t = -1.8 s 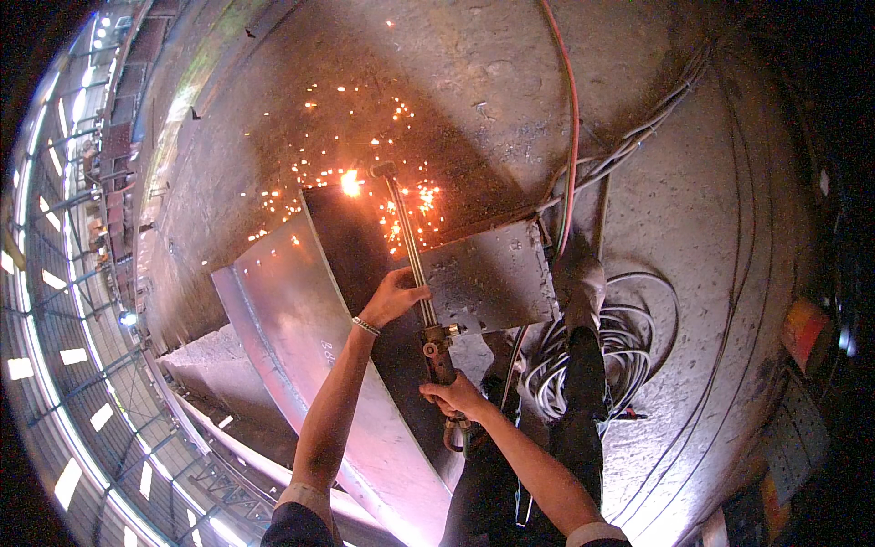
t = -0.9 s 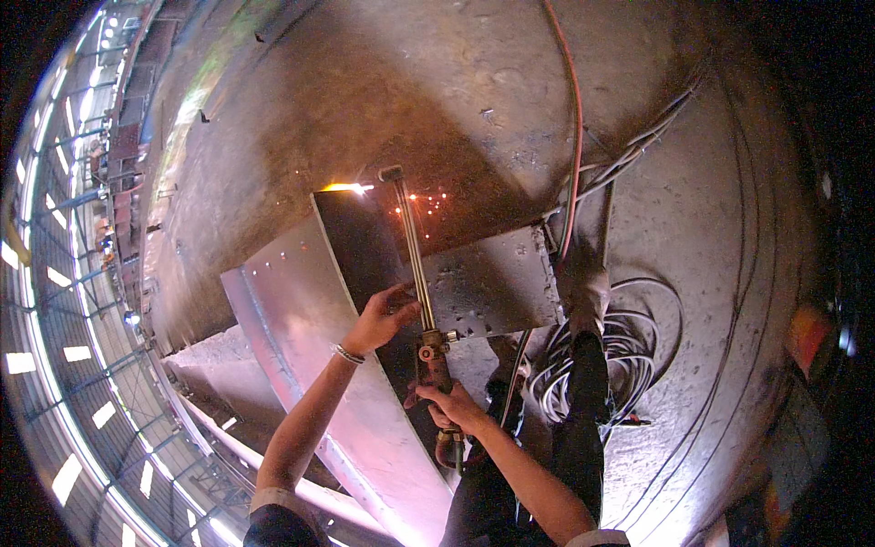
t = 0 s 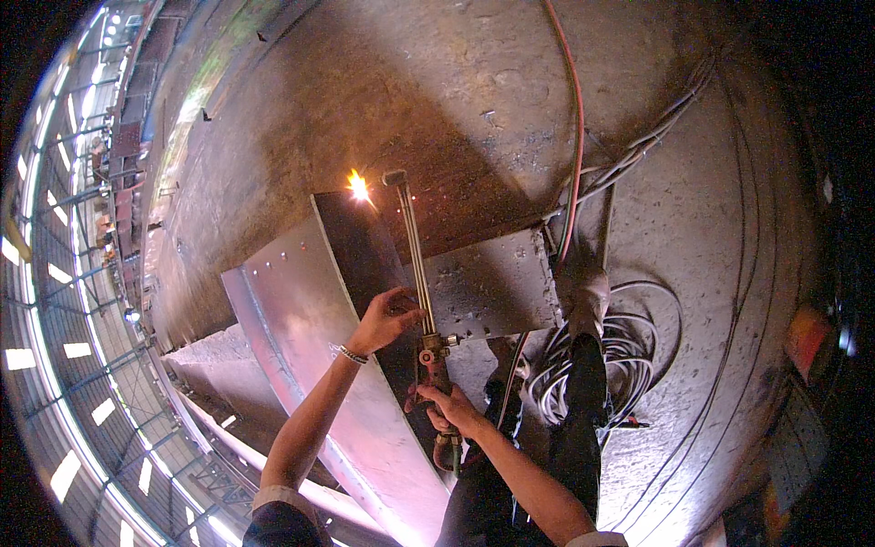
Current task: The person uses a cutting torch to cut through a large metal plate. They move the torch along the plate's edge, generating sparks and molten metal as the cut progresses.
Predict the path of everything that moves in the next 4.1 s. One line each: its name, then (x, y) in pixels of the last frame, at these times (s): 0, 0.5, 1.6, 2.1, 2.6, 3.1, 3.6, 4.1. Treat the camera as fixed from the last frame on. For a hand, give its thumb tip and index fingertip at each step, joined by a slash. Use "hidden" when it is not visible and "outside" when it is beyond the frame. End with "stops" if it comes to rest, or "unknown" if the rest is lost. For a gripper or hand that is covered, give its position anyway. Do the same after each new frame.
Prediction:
right hand: (421, 393)/(414, 397) (420, 388)/(417, 400) (415, 385)/(426, 406) stops

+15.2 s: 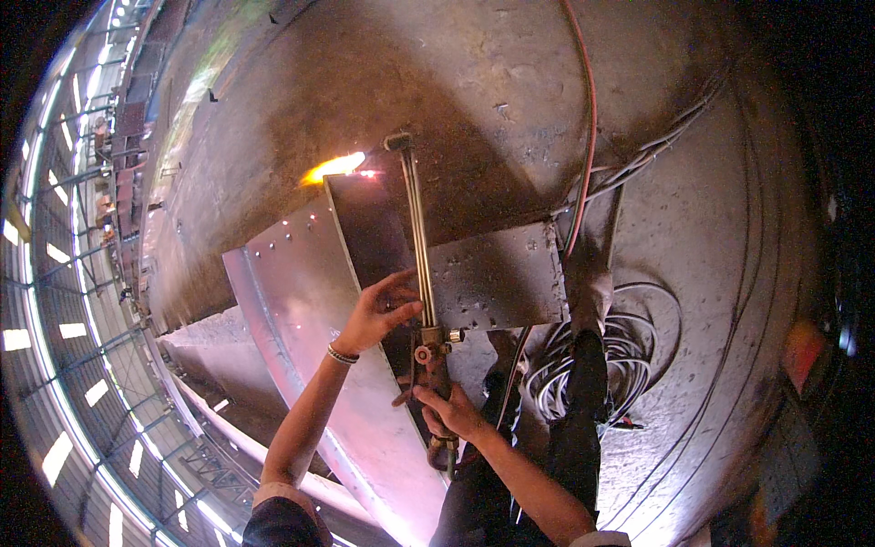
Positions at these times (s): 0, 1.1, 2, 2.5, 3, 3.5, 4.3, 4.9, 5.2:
long metal gas cutting torch: (428, 308) (423, 321) stops
left hand: (419, 306)/(420, 284) (416, 316)/(414, 314) stops
right hand: (416, 392)/(410, 394) (418, 399)/(409, 403) (416, 400)/(409, 408) (415, 398)/(421, 414) stops

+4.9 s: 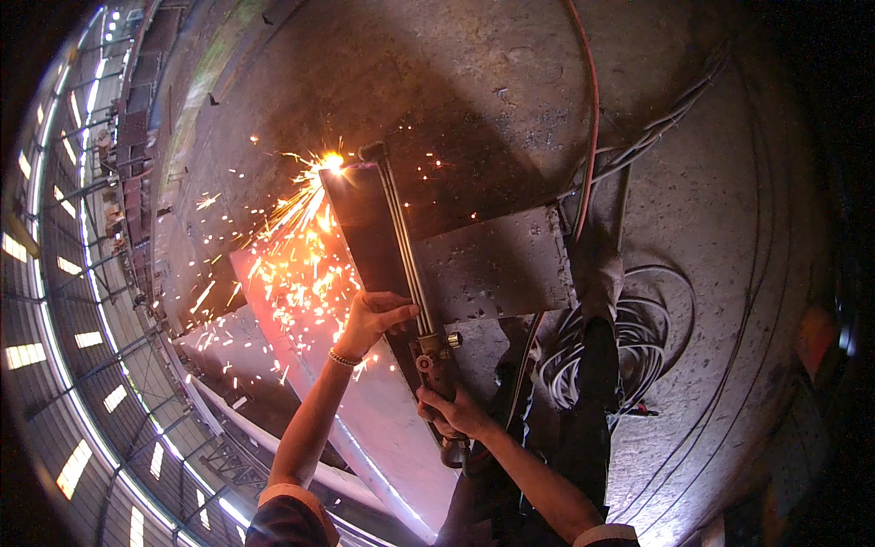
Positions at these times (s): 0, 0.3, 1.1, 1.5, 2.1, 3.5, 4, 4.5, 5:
long metal gas cutting torch: (422, 313) (421, 314) (421, 314) (421, 315) (421, 316) (419, 315) (420, 317) (451, 295) (441, 298)
left hand: (414, 309)/(413, 309) (414, 309)/(413, 309) (414, 309)/(413, 309) (413, 309)/(413, 310) (412, 310)/(411, 312) (412, 311)/(410, 312) (412, 309)/(409, 310) (496, 359)/(495, 320) (485, 353)/(482, 334)
right hand: (421, 394)/(427, 407) (421, 394)/(427, 406) (420, 396)/(425, 403) (420, 396)/(426, 402) (421, 396)/(426, 407) (421, 401)/(409, 396) (422, 399)/(422, 404) (439, 394)/(440, 399) (432, 402)/(434, 405)

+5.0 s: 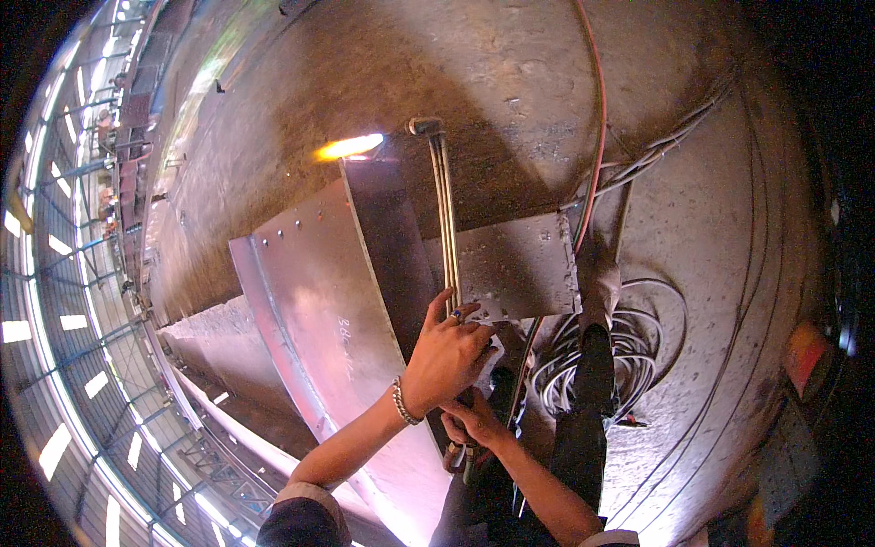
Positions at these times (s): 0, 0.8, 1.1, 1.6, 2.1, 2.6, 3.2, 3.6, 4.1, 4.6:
long metal gas cutting torch: (453, 295) (462, 293) (465, 293) (464, 293) (462, 294) (469, 299) (470, 300) (468, 302) (433, 309) (425, 315)
left hand: (496, 351)/(493, 332) (502, 347)/(500, 333) (505, 348)/(503, 331) (504, 348)/(502, 333) (506, 347)/(501, 331) (487, 381)/(498, 345) (477, 378)/(483, 345) (480, 378)/(474, 341) (413, 299)/(419, 293) (417, 301)/(415, 305)
right hand: (437, 400)/(438, 404) (444, 397)/(445, 396) (445, 397)/(447, 402) (447, 397)/(448, 408) (445, 399)/(448, 411) (447, 399)/(448, 402) (447, 397)/(451, 408) (446, 399)/(447, 403) (424, 402)/(414, 400) (415, 401)/(416, 408)

